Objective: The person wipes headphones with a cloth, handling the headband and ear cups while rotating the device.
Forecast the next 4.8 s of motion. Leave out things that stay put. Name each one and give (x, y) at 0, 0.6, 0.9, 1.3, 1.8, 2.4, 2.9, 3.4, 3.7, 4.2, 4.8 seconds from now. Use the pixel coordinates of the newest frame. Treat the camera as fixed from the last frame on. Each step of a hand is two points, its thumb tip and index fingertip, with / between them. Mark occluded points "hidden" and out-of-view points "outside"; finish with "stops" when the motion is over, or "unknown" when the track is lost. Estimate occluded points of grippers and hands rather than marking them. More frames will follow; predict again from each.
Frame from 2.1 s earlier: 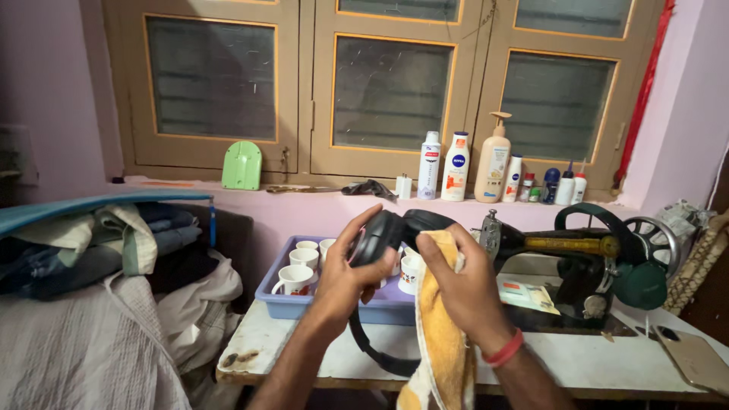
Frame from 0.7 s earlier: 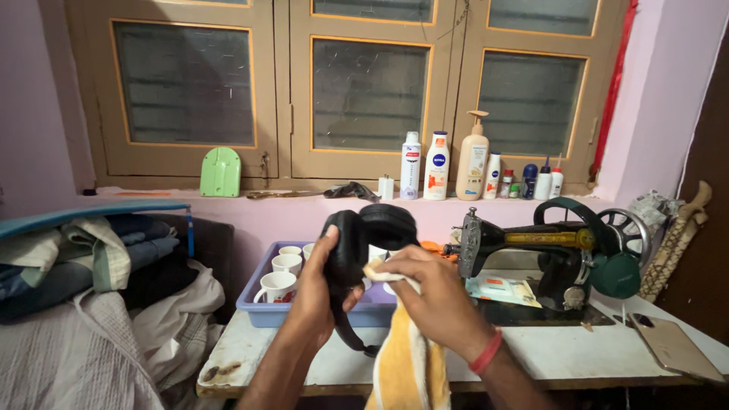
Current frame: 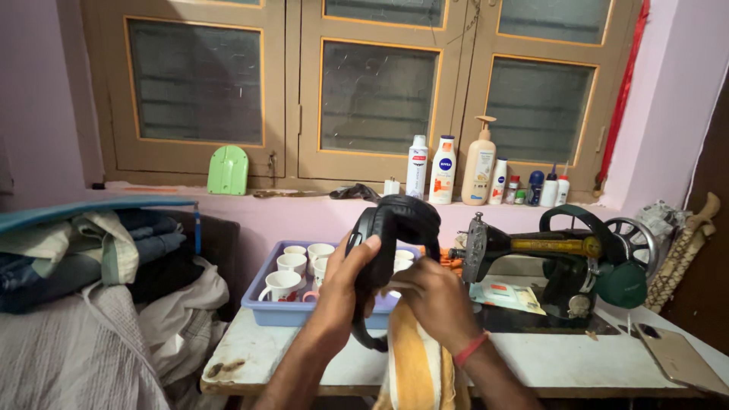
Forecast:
black headphones: (382, 245) (410, 271) (412, 278) (417, 288) (388, 338) (379, 317) (382, 302) (381, 301) stops
yellow and white striped towel: (419, 359) (473, 332) (498, 353) stops
left hand: (371, 242)/(382, 241) (410, 302)/(398, 221) (410, 313)/(404, 236) (413, 328)/(437, 244) (344, 408)/(390, 328) (358, 369)/(314, 298) (380, 334)/(335, 291) (346, 319)/(327, 284) (327, 308)/(314, 286) (352, 322)/(318, 283) (353, 315)/(323, 277)
right hand: (406, 284)/(396, 272) (455, 192)/(460, 182) (424, 250)/(419, 250) (459, 260)/(428, 261) (420, 343)/(432, 296) (412, 340)/(432, 275) (410, 327)/(432, 275) (435, 306)/(424, 281) (433, 310)/(422, 286) (426, 326)/(420, 286) (412, 333)/(421, 284)

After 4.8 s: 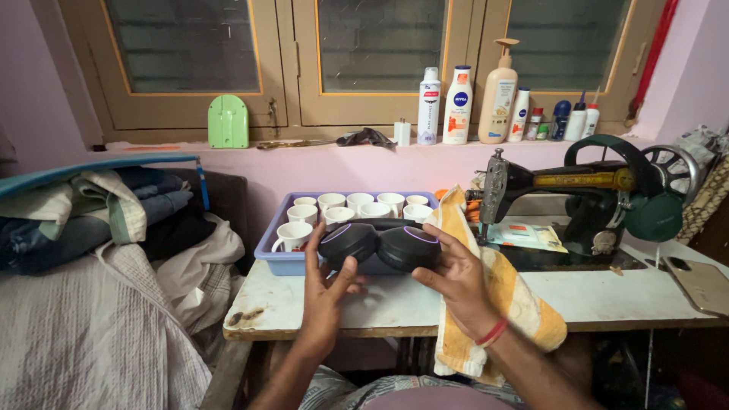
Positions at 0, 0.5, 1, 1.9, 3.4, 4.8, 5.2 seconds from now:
black headphones: (377, 244) (378, 240) (376, 241) (352, 229) (369, 238) stops
left hand: (353, 260)/(321, 225) (339, 254)/(329, 226) (364, 263)/(334, 240) (334, 252)/(300, 227) (359, 261)/(324, 223) stops
right hand: (414, 274)/(423, 226) (402, 272)/(414, 226) (398, 277)/(410, 232) (381, 262)/(383, 217) (395, 273)/(398, 226) stops

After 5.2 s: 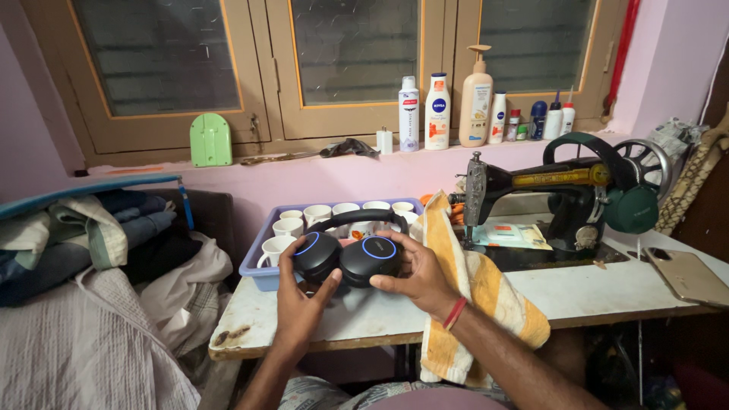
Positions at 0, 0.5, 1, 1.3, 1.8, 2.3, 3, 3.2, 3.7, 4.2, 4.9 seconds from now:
black headphones: (347, 251) (348, 251) (347, 252) (347, 252) (348, 252) (352, 251) (357, 245) (363, 245) (363, 259) (365, 266) (368, 265)
left hand: (338, 275)/(303, 240) (339, 274)/(302, 239) (339, 275)/(302, 238) (338, 274)/(302, 239) (334, 270)/(304, 240) (313, 263)/(298, 249) (341, 280)/(294, 235) (353, 288)/(301, 237) (285, 261)/(299, 246) (296, 261)/(316, 266) (330, 289)/(323, 251)
right hand: (374, 284)/(377, 237) (375, 284)/(378, 236) (374, 285)/(377, 237) (375, 285)/(378, 236) (388, 258)/(381, 236) (390, 262)/(386, 237) (400, 259)/(396, 218) (401, 250)/(400, 217) (420, 230)/(398, 223) (417, 231)/(395, 225) (414, 235)/(403, 222)

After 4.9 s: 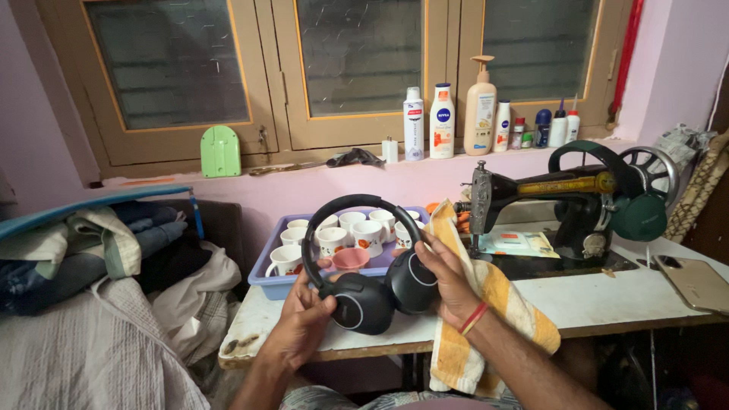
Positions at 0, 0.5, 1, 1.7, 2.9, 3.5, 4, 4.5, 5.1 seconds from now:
black headphones: (374, 276) (369, 281) (349, 288) (350, 293) (368, 276) (367, 272) (369, 273) (367, 274) (366, 246)
yellow and white striped towel: (493, 298) (493, 298) (493, 298) (493, 298) (493, 298) (493, 298) (493, 298) (458, 311) (395, 314)
left hand: (336, 300)/(330, 263) (318, 283)/(329, 259) (295, 275)/(306, 267) (296, 278)/(312, 270) (335, 293)/(313, 253) (331, 278)/(304, 257) (357, 293)/(298, 259) (350, 294)/(304, 271) (361, 312)/(314, 262)
right hand: (420, 245)/(408, 233) (415, 249)/(401, 242) (398, 285)/(376, 269) (408, 311)/(376, 286) (416, 248)/(401, 248) (397, 277)/(396, 264) (407, 260)/(407, 240) (436, 274)/(462, 244) (430, 306)/(387, 308)

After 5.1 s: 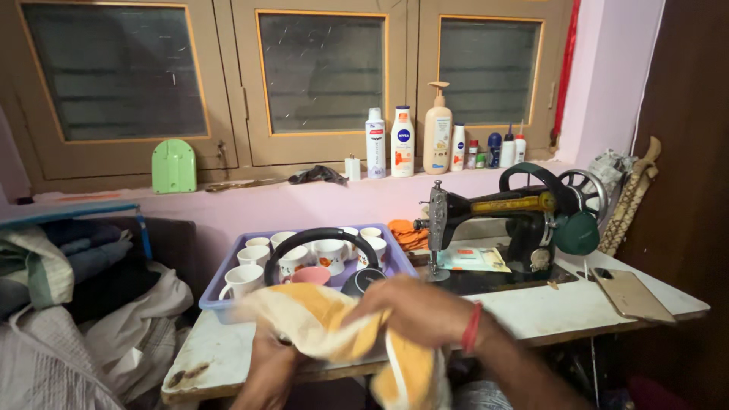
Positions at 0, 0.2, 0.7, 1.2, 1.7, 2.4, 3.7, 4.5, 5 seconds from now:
black headphones: (330, 260) (322, 287) (332, 297) (329, 291) (318, 299) (326, 305) (348, 359) (360, 323) (347, 324)
yellow and white striped towel: (359, 328) (424, 262) (429, 231) (376, 244) (326, 262) (351, 265) (442, 326) (458, 241) (404, 266)
purple tray of mugs: (305, 271) (305, 271) (305, 271) (305, 271) (305, 271) (305, 271) (339, 334) (365, 319) (365, 319)
left hand: (325, 327)/(276, 277) (327, 323)/(277, 276) (330, 338)/(279, 281) (327, 336)/(264, 286) (325, 335)/(264, 292) (290, 294)/(261, 293) (302, 357)/(300, 323) (308, 300)/(326, 279) (301, 306)/(312, 284)
right hand: (394, 319)/(351, 322) (463, 203)/(446, 183) (451, 185)/(414, 181) (408, 229)/(381, 218) (344, 284)/(329, 263) (371, 282)/(365, 256) (494, 359)/(482, 311) (474, 275)/(488, 229) (450, 309)/(425, 258)

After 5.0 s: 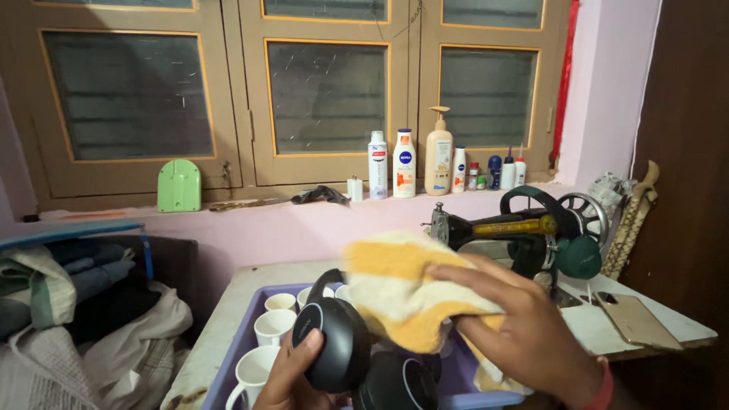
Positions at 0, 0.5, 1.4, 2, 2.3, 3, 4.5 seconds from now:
black headphones: (355, 347) (363, 352) (339, 340) (333, 334) (324, 322) (401, 266) (494, 277)
yellow and white striped towel: (412, 290) (417, 310) (475, 281) (469, 359) (483, 355) stops
left hand: (310, 330)/(320, 307) (328, 334)/(334, 298) (286, 367)/(288, 302) (276, 362)/(274, 301) (283, 343)/(296, 298) (415, 307)/(361, 190) (441, 307)/(437, 277)
right hand: (458, 330)/(431, 280) (442, 323)/(420, 277) (504, 258)/(496, 227) (451, 328)/(430, 296) (430, 326)/(396, 321) (452, 274)/(403, 273) (557, 230)/(518, 232)

